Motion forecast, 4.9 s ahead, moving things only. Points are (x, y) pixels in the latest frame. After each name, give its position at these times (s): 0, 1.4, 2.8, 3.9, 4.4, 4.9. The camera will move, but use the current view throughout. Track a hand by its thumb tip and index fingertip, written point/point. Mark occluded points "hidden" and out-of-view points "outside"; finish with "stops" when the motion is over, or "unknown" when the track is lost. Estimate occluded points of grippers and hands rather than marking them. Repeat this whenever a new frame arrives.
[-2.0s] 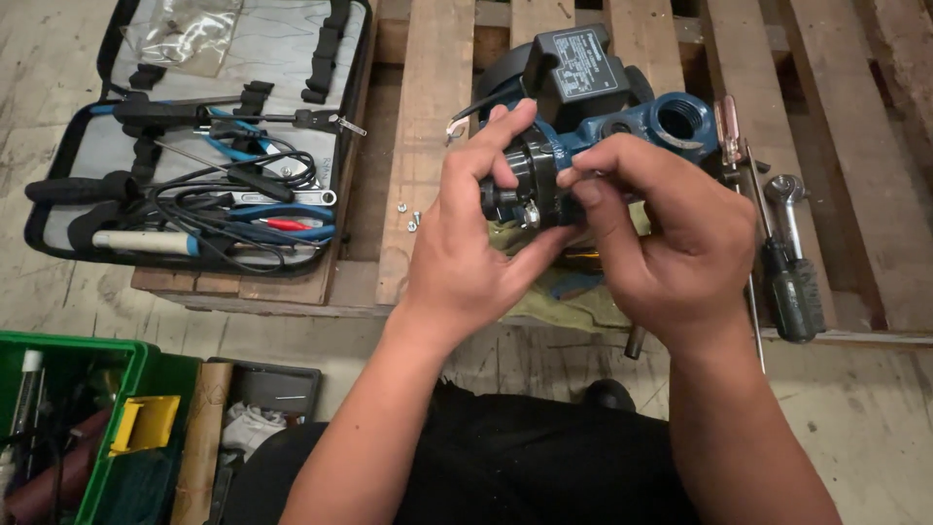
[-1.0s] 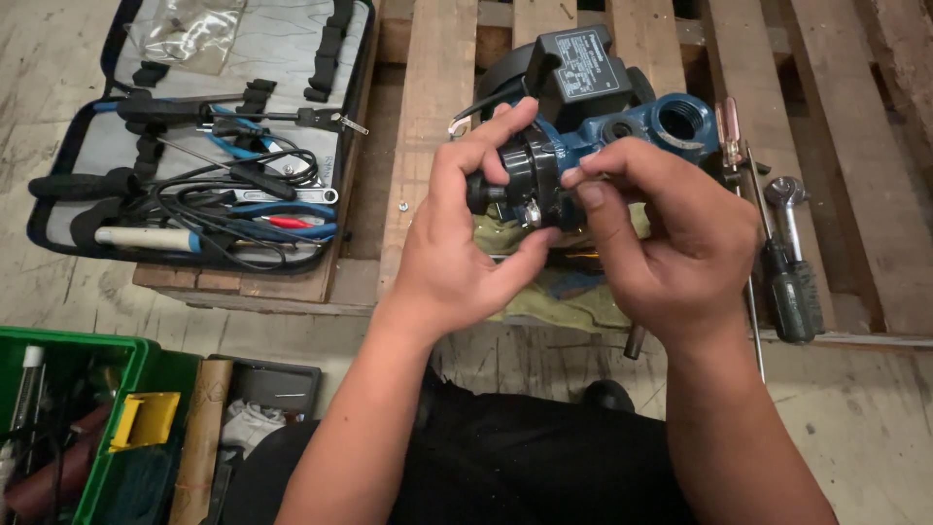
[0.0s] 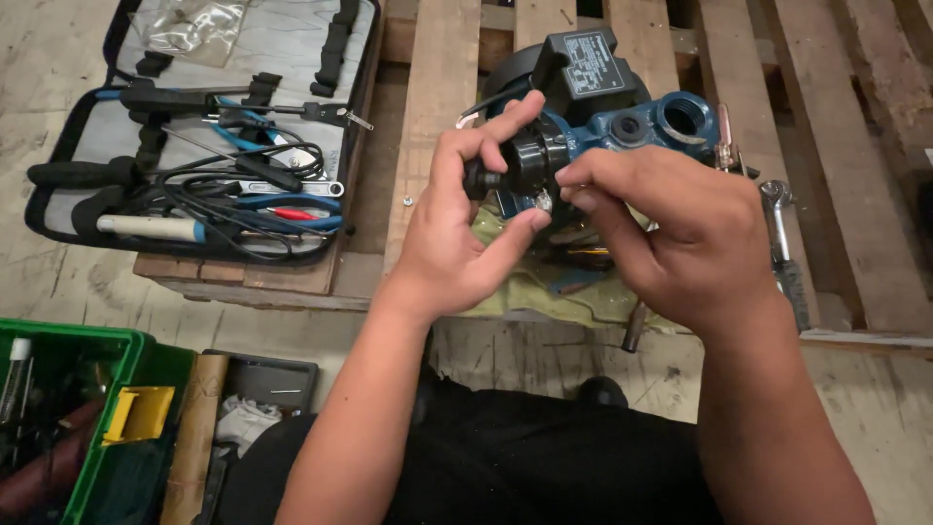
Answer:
blue water pump: (601, 128) (561, 118) (587, 146) (619, 132) stops
black plastic plug cap: (477, 178) (469, 181) (477, 177) (496, 174) stops
small metal hex key: hidden (544, 181) (790, 126) (748, 120) (737, 124) (725, 124)
left hand: (540, 207)/(499, 178) (543, 221)/(494, 168) (542, 203)/(500, 171) (538, 182)/(510, 164) (544, 181)/(511, 161) (546, 179)/(513, 163)
right hand: (580, 184)/(571, 181) (551, 182)/(533, 182) (821, 115)/(843, 106) (765, 112)/(763, 102) (751, 116)/(752, 103) (744, 121)/(743, 110)

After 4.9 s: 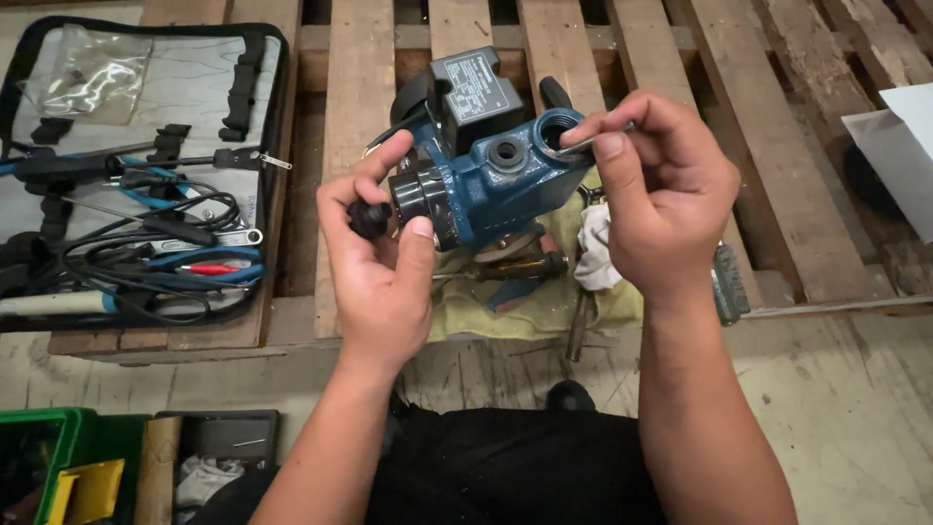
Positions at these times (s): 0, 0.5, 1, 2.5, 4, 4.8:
black plastic plug cap: (369, 217) (368, 219) (377, 217) (377, 198) stops
small metal hex key: (593, 139) (592, 138) (591, 135) (572, 137) (571, 134) (609, 133)
left hand: (417, 218)/(384, 205) (416, 219)/(383, 207) (491, 245)/(389, 199) (472, 234)/(391, 181) stops
right hand: (609, 134)/(608, 122) (607, 130)/(605, 119) (599, 126)/(597, 118) (595, 111)/(574, 122) (590, 111)/(572, 120) (637, 116)/(617, 120)

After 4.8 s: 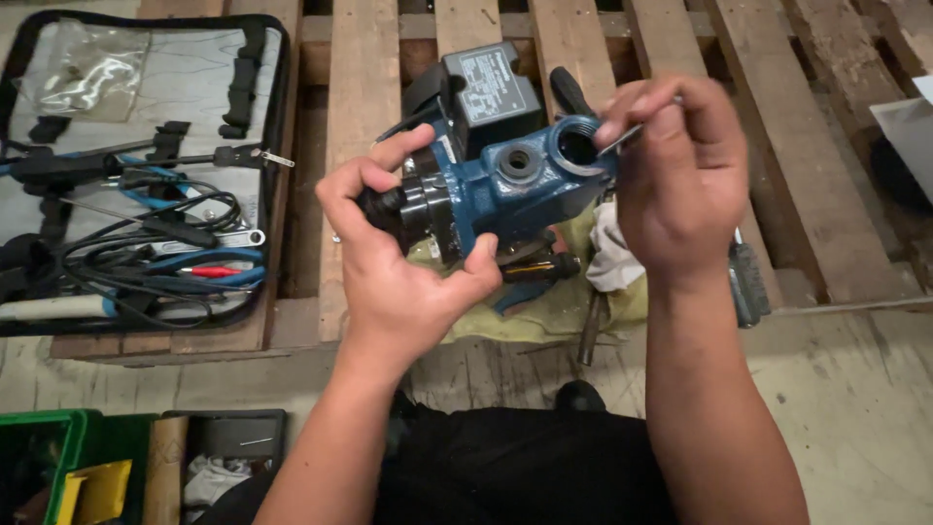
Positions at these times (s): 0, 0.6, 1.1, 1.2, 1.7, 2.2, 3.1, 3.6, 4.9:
small metal hex key: (630, 131) (648, 156) (645, 160) (645, 161) (645, 156) (644, 158) (640, 164) (630, 166) hidden
right hand: (661, 113)/(639, 117) (678, 142)/(651, 143) (673, 148)/(646, 148) (673, 147)/(645, 146) (676, 144)/(651, 142) (672, 145)/(646, 144) (669, 151)/(641, 152) (660, 153)/(633, 153) (540, 199)/(524, 193)

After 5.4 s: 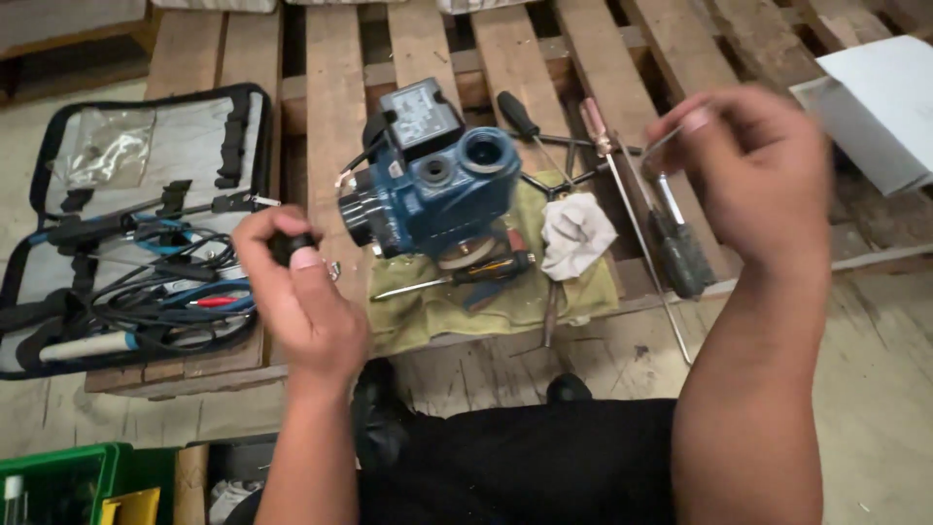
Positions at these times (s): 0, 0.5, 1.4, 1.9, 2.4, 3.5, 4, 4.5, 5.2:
black plastic plug cap: (292, 245) (359, 269) (417, 168) (433, 163) stops
small metal hex key: (663, 141) (504, 292) (478, 292) stops
left hand: (297, 252)/(301, 229) (380, 278)/(336, 241) (429, 184)/(434, 138) (434, 187)/(453, 142) (440, 178)/(451, 135) (429, 195)/(455, 135) (445, 173)/(451, 116) (455, 171)/(442, 144) (425, 176)/(444, 122)
right hand: (687, 111)/(673, 117) (516, 299)/(506, 293) (560, 222)/(552, 210) (591, 196)/(582, 190) (598, 191)/(590, 187) (601, 187)/(592, 186) stops

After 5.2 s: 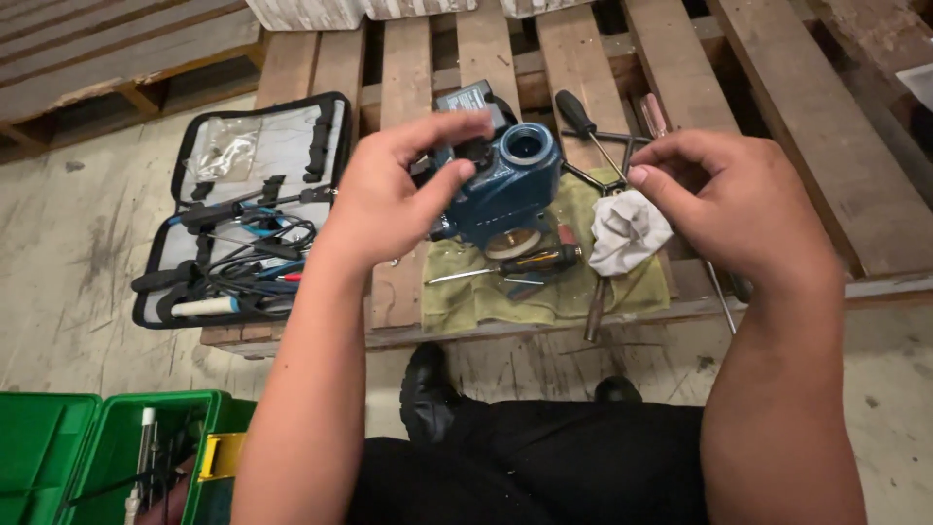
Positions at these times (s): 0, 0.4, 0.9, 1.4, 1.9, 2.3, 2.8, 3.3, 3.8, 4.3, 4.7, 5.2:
crumpled white rag: (628, 233) (628, 233) (628, 233) (628, 233) (630, 218) (604, 249) (631, 225) stops
left hand: (466, 165)/(486, 117) (481, 168)/(488, 112) (496, 153)/(495, 103) (483, 159)/(491, 132) (469, 160)/(479, 128) (483, 158)/(479, 130) (489, 158)/(479, 119) (478, 163)/(473, 111) (468, 161)/(474, 104) (453, 170)/(471, 93) (469, 158)/(466, 106) (473, 153)/(473, 115)
right hand: (641, 172)/(633, 173) (637, 173)/(631, 171) (640, 173)/(636, 172) (578, 233)/(580, 230) (549, 273)/(560, 251) (580, 245)/(573, 217) (704, 178)/(697, 176) (767, 158)/(753, 162) (775, 160)/(765, 166) (549, 263)/(560, 240) (541, 268)/(548, 258) (540, 275)/(551, 254)

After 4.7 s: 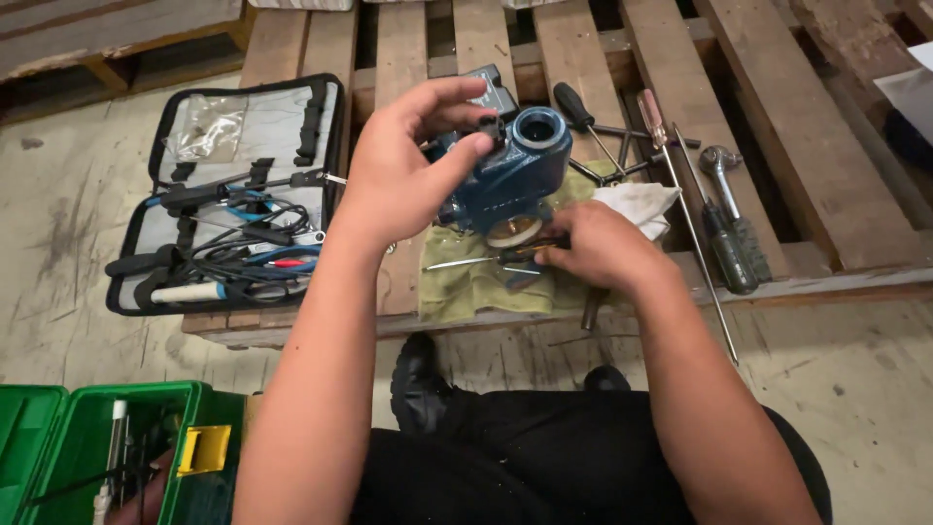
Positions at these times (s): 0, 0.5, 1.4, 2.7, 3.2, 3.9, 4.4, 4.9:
blue water pump: (507, 163) (507, 163) (507, 163) (507, 163) (501, 170) (495, 153) stops
black and yellow screwdriver: (515, 252) (520, 256) (627, 173) (638, 154) (592, 164) (571, 151) (498, 212) (579, 136)
left hand: (485, 142)/(483, 88) (489, 137)/(490, 97) (485, 152)/(495, 93) (468, 155)/(491, 120) (481, 149)/(474, 145) (491, 178)/(453, 83) (485, 172)/(431, 87) (489, 178)/(417, 106)
right hand: (541, 258)/(547, 248) (542, 264)/(552, 244) (694, 196)/(685, 176) (683, 185)/(659, 135) (660, 189)/(629, 150) (641, 173)/(605, 138) (501, 283)/(537, 202) (657, 181)/(627, 129)

